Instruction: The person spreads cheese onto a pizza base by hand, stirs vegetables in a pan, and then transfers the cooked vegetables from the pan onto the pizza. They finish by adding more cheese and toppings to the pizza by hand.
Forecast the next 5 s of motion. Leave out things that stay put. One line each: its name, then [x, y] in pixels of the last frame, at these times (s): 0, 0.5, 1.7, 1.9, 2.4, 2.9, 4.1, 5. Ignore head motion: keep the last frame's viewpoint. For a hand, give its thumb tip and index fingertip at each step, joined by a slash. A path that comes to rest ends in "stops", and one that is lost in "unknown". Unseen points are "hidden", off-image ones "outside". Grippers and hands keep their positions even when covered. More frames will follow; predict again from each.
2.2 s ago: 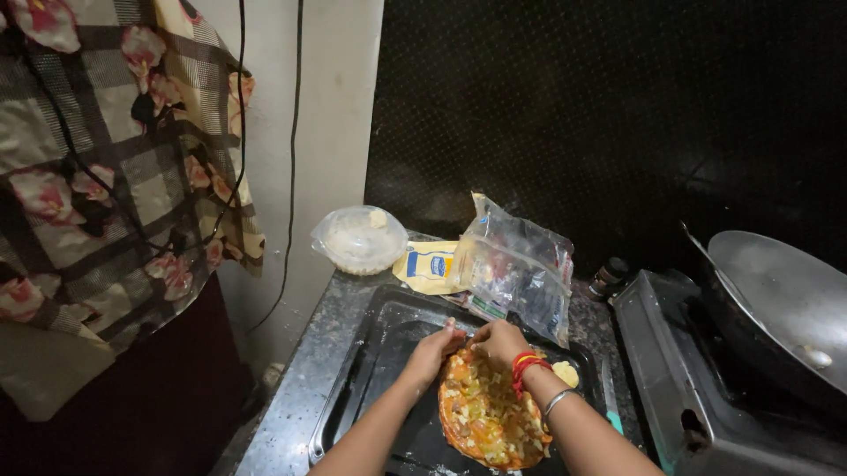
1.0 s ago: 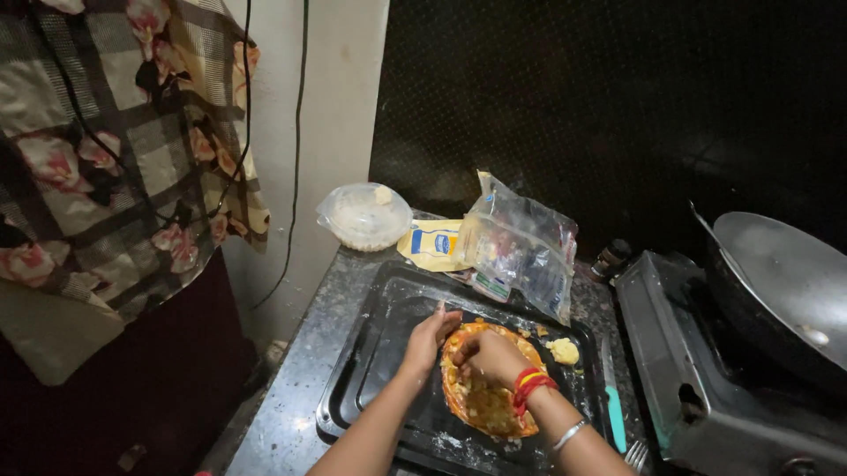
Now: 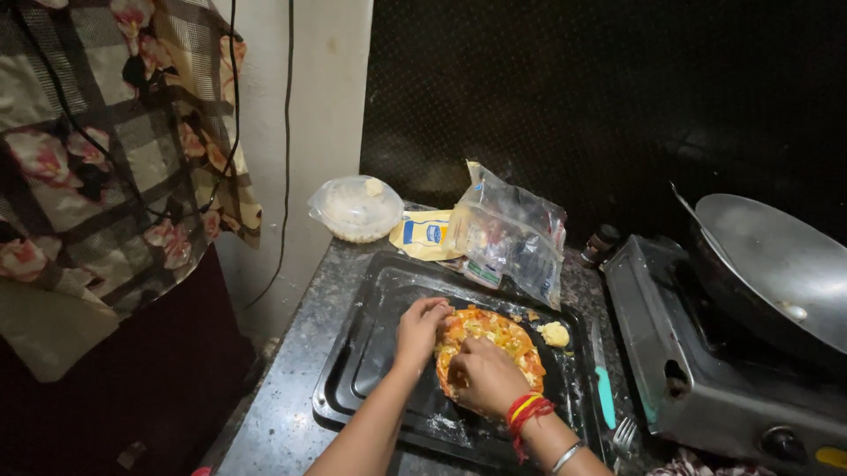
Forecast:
left hand: [442, 306]/[445, 302] [440, 307]/[443, 303] [444, 309]/[448, 305] [449, 305]/[453, 300] [452, 294]/[457, 292] [452, 291]/[455, 295] [467, 298]/[475, 299] [464, 272]/[473, 272]
right hand: [459, 391]/[455, 377] [460, 406]/[456, 391] [482, 357]/[491, 348] [482, 357]/[490, 349] [529, 315]/[524, 311] [474, 313]/[479, 309] [490, 328]/[490, 320] [488, 321]/[489, 315]

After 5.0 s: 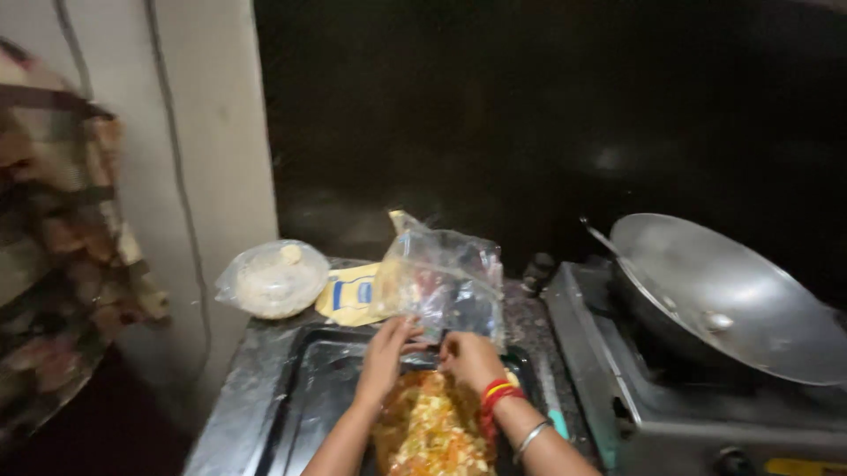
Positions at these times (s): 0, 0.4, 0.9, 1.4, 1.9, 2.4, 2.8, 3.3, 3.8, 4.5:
perforated steel skimmer: [630, 270] [630, 270] [702, 289] [691, 284] [694, 274] [697, 278] [699, 283] [690, 281] [693, 268] [717, 213]
handful of cooked vegetables: hidden hidden [694, 369] [687, 365] [748, 383] [768, 377] [785, 372] [776, 389] [751, 355] [751, 355]
left hand: [404, 321]/[417, 317] [516, 274]/[518, 267] [654, 257]/[641, 224] [623, 272]/[605, 248] [630, 259]/[613, 237] [630, 263]/[612, 238] [627, 264]/[611, 242] [623, 265]/[601, 259] [621, 238]/[608, 235] [639, 201]/[602, 204]
right hand: [441, 366]/[443, 359] [573, 317]/[564, 302] [717, 347]/[705, 340] [695, 352]/[671, 338] [745, 381]/[744, 380] [663, 338]/[660, 345] [777, 382]/[774, 376] [775, 393]/[754, 392] [762, 308]/[751, 309] [767, 260]/[757, 252]

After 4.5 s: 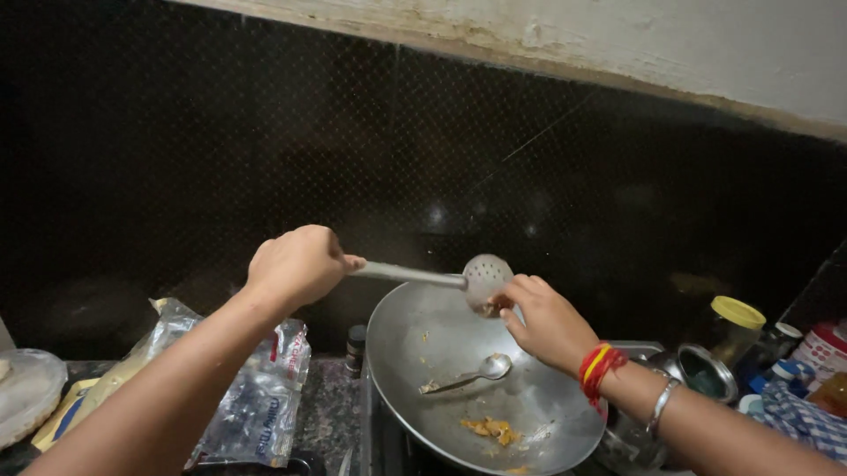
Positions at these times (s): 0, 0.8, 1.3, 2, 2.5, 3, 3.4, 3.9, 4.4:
perforated steel skimmer: [421, 276] [413, 316] [414, 319] [411, 340] [401, 369] [396, 361] [391, 355] stops
handful of cooked vegetables: [491, 430] [497, 420] [504, 420] [504, 435] [473, 431] [253, 420] outside outside outside
left hand: [363, 266]/[334, 270] [357, 303]/[327, 302] [360, 309]/[328, 310] [363, 321]/[338, 315] [366, 336]/[351, 327] [231, 369]/[276, 372] [170, 438]/[187, 438] outside outside
right hand: [502, 315]/[497, 306] [479, 427]/[478, 417] [489, 393]/[496, 387] [487, 422]/[498, 447] [476, 461]/[463, 443] [231, 384]/[223, 377] [151, 417]/[156, 408] outside outside

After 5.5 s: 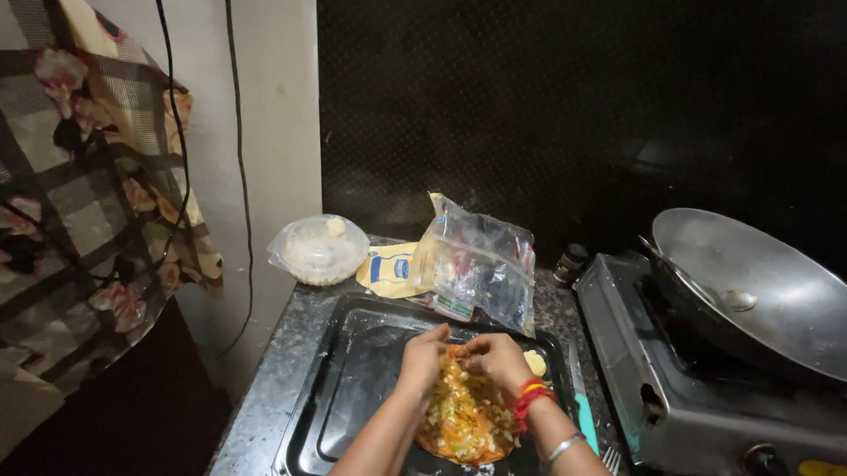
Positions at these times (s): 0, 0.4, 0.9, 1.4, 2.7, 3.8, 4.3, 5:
left hand: [445, 345]/[445, 325] [435, 319]/[443, 336] [421, 308]/[433, 315] [404, 300]/[419, 309] [448, 358]/[447, 350] [459, 396]/[458, 391] [456, 389]/[457, 391] [432, 369]/[443, 366]
right hand: [467, 364]/[464, 356] [455, 351]/[457, 348] [437, 368]/[439, 358] [465, 361]/[457, 353] [496, 404]/[495, 388] [501, 401]/[507, 390] [484, 411]/[486, 393] [510, 397]/[506, 390]

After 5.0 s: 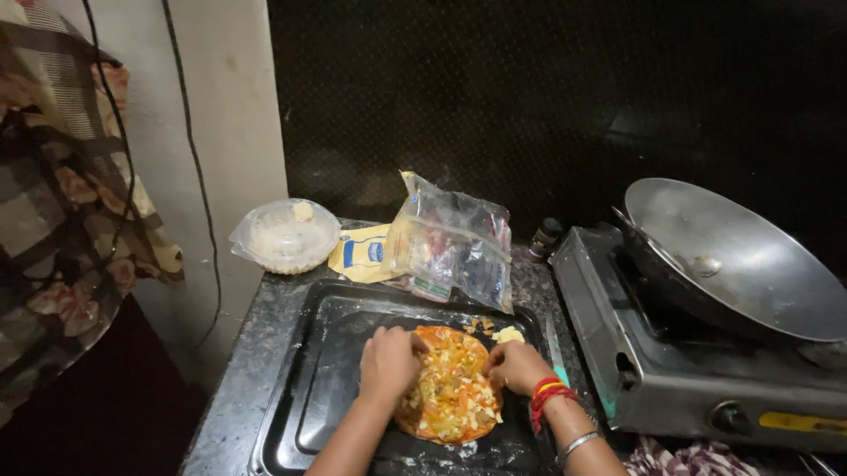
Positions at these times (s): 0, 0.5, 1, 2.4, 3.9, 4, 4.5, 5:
left hand: [412, 355]/[424, 351] [430, 370]/[434, 369] [413, 355]/[423, 344] [430, 363]/[433, 353] [415, 330]/[417, 322] [413, 329]/[416, 321] [401, 325]/[406, 319] [411, 318]/[413, 313]
right hand: [492, 377]/[488, 371] [472, 369]/[465, 364] [450, 361]/[453, 345] [482, 382]/[470, 381] [476, 394]/[479, 392] [475, 378]/[477, 375] [491, 333]/[489, 327] [512, 326]/[515, 320]

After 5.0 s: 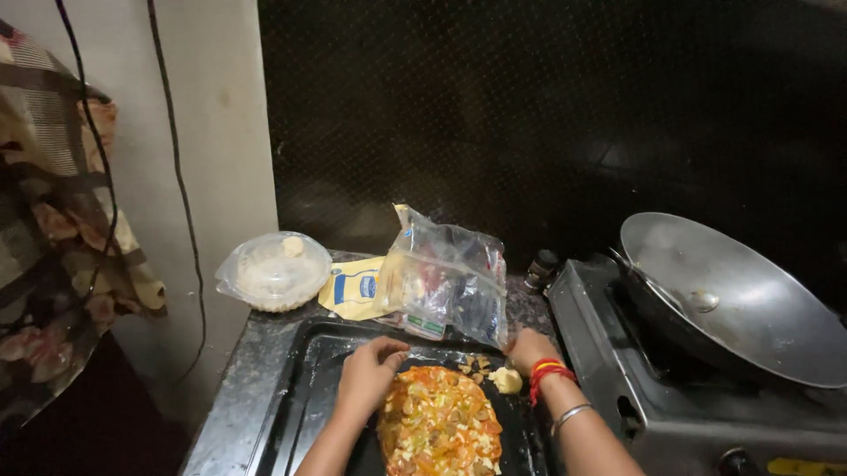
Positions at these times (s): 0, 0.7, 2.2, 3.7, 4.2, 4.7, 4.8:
pale yellow lump of cheese: [504, 379] [459, 357] [422, 385] [385, 360] [376, 356] [387, 366] [386, 368]
left hand: [400, 353]/[402, 346] [440, 348]/[454, 356] [418, 385]/[421, 371] [396, 370]/[400, 367] [400, 359]/[400, 356] [406, 380]/[401, 370] [405, 383]/[401, 372]
right hand: [507, 354]/[511, 347] [456, 364]/[452, 349] [442, 379]/[428, 377] [434, 367]/[438, 363] [432, 355]/[432, 348] [424, 355]/[426, 350] [425, 349]/[425, 351]

